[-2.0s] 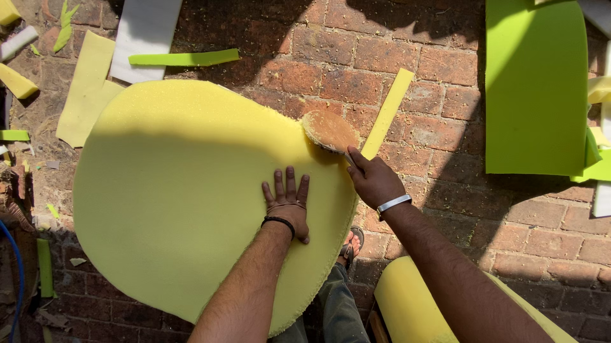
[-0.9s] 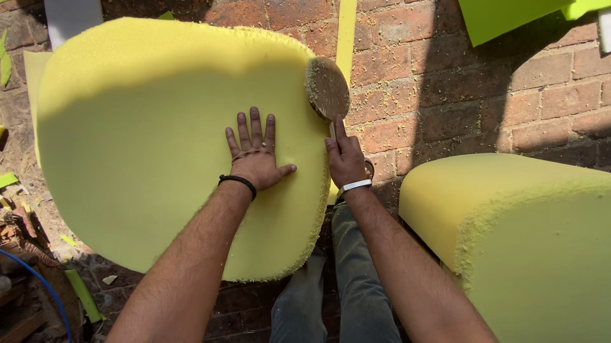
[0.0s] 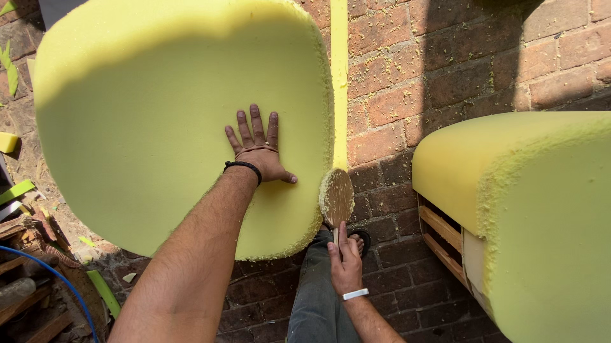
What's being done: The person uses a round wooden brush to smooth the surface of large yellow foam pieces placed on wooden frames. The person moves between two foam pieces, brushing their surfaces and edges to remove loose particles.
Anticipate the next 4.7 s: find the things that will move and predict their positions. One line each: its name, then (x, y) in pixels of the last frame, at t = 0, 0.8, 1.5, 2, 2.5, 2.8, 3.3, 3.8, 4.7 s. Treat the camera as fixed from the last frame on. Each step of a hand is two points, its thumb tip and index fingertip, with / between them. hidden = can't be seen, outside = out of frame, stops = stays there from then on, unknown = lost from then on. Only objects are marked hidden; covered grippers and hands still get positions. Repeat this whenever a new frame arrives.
round wooden paddle brush: (337, 198) (322, 209) (314, 182) (299, 165) (305, 89) (294, 186) (300, 121) (303, 173) (285, 192)
left hand: (295, 184)/(274, 115) (273, 214)/(265, 142) (267, 203)/(254, 129) (260, 197)/(247, 123) (257, 197)/(242, 121) (254, 195)/(240, 119) (250, 195)/(237, 118) (252, 182)/(235, 109) (193, 191)/(238, 127)
right hand: (330, 243)/(342, 220) (310, 252)/(327, 230) (294, 220)/(315, 204) (278, 207)/(298, 190) (284, 123)/(305, 111) (270, 224)/(290, 211) (277, 153)/(299, 142) (271, 207)/(291, 198) (240, 203)/(264, 203)

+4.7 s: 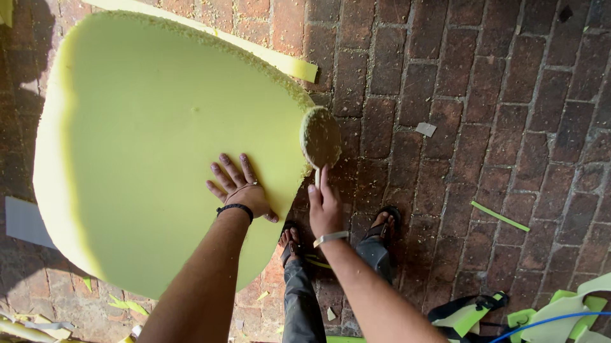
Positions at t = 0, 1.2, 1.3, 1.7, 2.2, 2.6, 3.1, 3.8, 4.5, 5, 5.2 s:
round wooden paddle brush: (321, 138) (320, 129) (312, 153) (338, 211) (315, 188) (340, 204) (598, 255) outside hidden hidden hidden
left hand: (277, 219)/(238, 154) (278, 215)/(233, 150) (278, 215)/(233, 150) (275, 216)/(231, 149) (238, 219)/(232, 174) (242, 216)/(238, 183) outside outside/(344, 340) (355, 105)/(328, 112) (379, 86)/(360, 106) (377, 88)/(362, 107)
right hand: (311, 186)/(324, 165) (307, 172)/(319, 157) (296, 195)/(309, 180) (332, 249)/(331, 228) (284, 224)/(313, 210) (316, 239)/(326, 223) (562, 306)/(559, 292) outside unknown

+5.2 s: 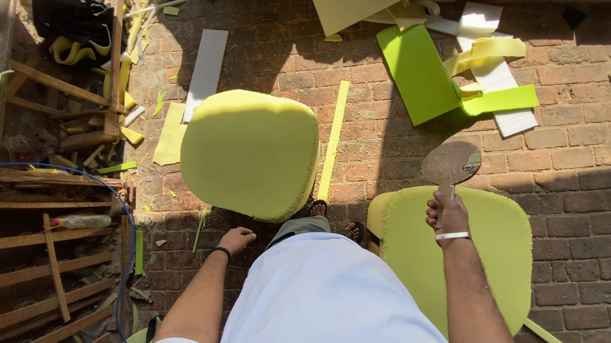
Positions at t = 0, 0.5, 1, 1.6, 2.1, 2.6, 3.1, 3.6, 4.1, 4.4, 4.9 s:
round wooden paddle brush: (452, 164) (460, 145) (487, 151) (529, 211) (558, 270) (485, 284) (428, 281) (417, 268) (388, 284) (424, 306) (402, 305)
left hand: (256, 235)/(253, 233) (268, 173)/(268, 173) (301, 63)/(301, 62) (418, 41)/(419, 39) outside outside (474, 325)/outside (447, 338)/outside (445, 340)/outside outside outside
right hand: (438, 198)/(440, 197) (434, 171)/(438, 173) (445, 162)/(447, 166) (495, 194)/(492, 197) (552, 234)/(546, 232) (501, 256)/(499, 254) (442, 266)/(449, 267) (431, 258)/(422, 257) (402, 275)/(400, 274) (425, 288)/(410, 288) (420, 291)/(409, 291)

